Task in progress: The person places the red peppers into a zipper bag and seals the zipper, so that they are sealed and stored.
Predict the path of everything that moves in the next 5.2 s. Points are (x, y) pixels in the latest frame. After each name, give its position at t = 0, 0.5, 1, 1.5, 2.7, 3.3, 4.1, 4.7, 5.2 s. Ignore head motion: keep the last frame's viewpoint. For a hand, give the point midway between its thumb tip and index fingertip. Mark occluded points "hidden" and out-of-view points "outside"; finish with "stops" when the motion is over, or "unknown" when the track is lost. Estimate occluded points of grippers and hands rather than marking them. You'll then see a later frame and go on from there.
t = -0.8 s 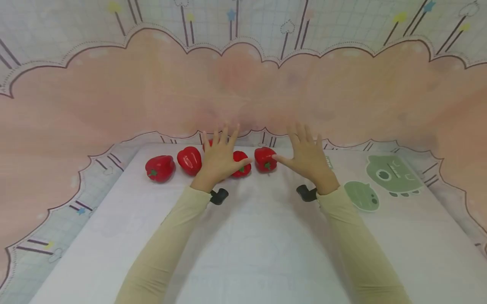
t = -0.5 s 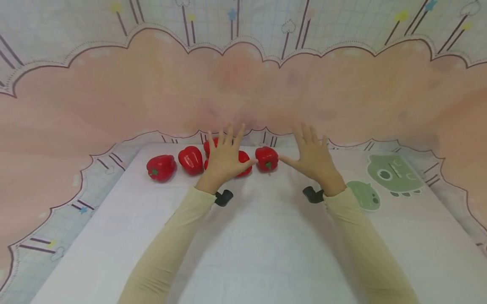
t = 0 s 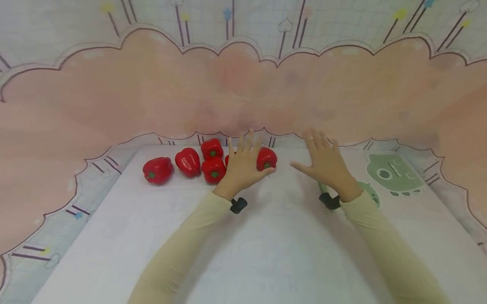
clear zipper bag with green dinosaur print: (368, 179) (368, 179) (368, 179) (368, 179) (367, 179) (366, 178) (364, 182) (357, 184) (354, 185)
left hand: (262, 152) (286, 155) (304, 159) (312, 164) (320, 177) (323, 170) (330, 166) (324, 165) (322, 169)
right hand: (292, 148) (312, 157) (321, 170) (322, 178) (327, 186) (334, 183) (338, 179) (337, 182) (330, 185)

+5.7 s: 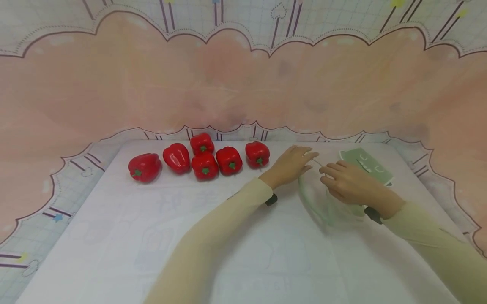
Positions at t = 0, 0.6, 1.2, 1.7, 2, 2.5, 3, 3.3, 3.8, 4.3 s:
clear zipper bag with green dinosaur print: (345, 183) (339, 180) (340, 179) (336, 181) (334, 181) (333, 180) (340, 179) stops
left hand: (309, 161) (289, 179) (292, 181) (289, 181) (287, 185) (284, 186) (287, 178) (292, 182) (265, 167) (228, 153)
right hand: (320, 182) (306, 175) (307, 168) (321, 175) (315, 183) (317, 178) (325, 171) stops

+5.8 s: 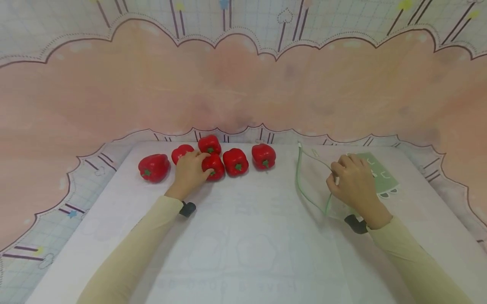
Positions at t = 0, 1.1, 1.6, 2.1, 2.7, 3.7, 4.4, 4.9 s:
red bell pepper: (212, 167) (209, 168) (208, 167) (209, 167) (210, 168) (208, 169) (206, 164) (224, 161)
left hand: (205, 164) (203, 163) (199, 166) (202, 166) (202, 168) (198, 171) (194, 165) (211, 162)

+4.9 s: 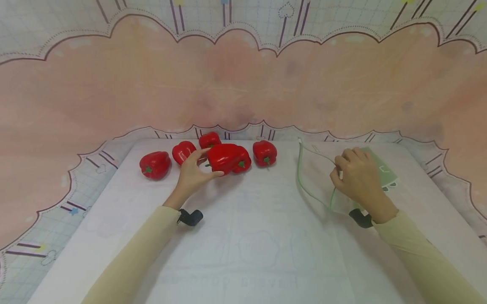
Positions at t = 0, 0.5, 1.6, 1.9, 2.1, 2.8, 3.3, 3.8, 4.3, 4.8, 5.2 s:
red bell pepper: (224, 158) (253, 161) (304, 169) (308, 172) (307, 175) (308, 179) (314, 179) stops
left hand: (212, 160) (241, 160) (290, 165) (294, 167) (296, 170) (296, 175) (299, 174) (297, 173) (288, 168) (263, 157) (244, 156)

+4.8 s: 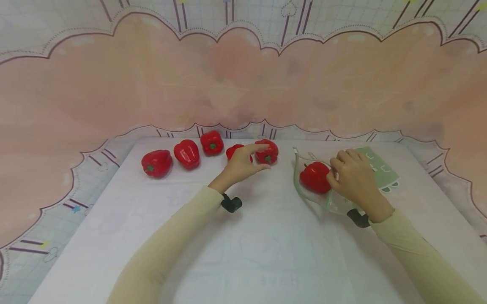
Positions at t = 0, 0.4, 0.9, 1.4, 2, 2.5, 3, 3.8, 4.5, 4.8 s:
left hand: (264, 157) (246, 155) (240, 165) (233, 166) (223, 163) (223, 156) (223, 153) stops

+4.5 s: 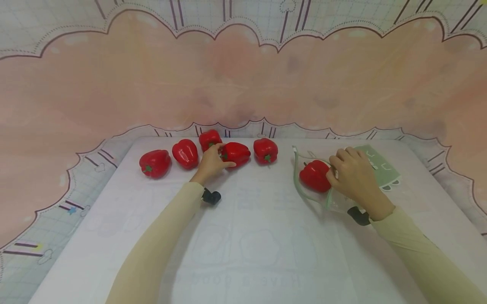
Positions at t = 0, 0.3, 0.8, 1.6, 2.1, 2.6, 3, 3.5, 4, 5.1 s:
red bell pepper: (235, 155) (236, 153) (238, 152) (262, 156) (282, 171) (290, 176) (293, 177) (296, 177) (303, 179) (311, 178)
left hand: (225, 154) (224, 152) (225, 151) (248, 156) (269, 168) (278, 173) (281, 173) (285, 173) (292, 175) (295, 172)

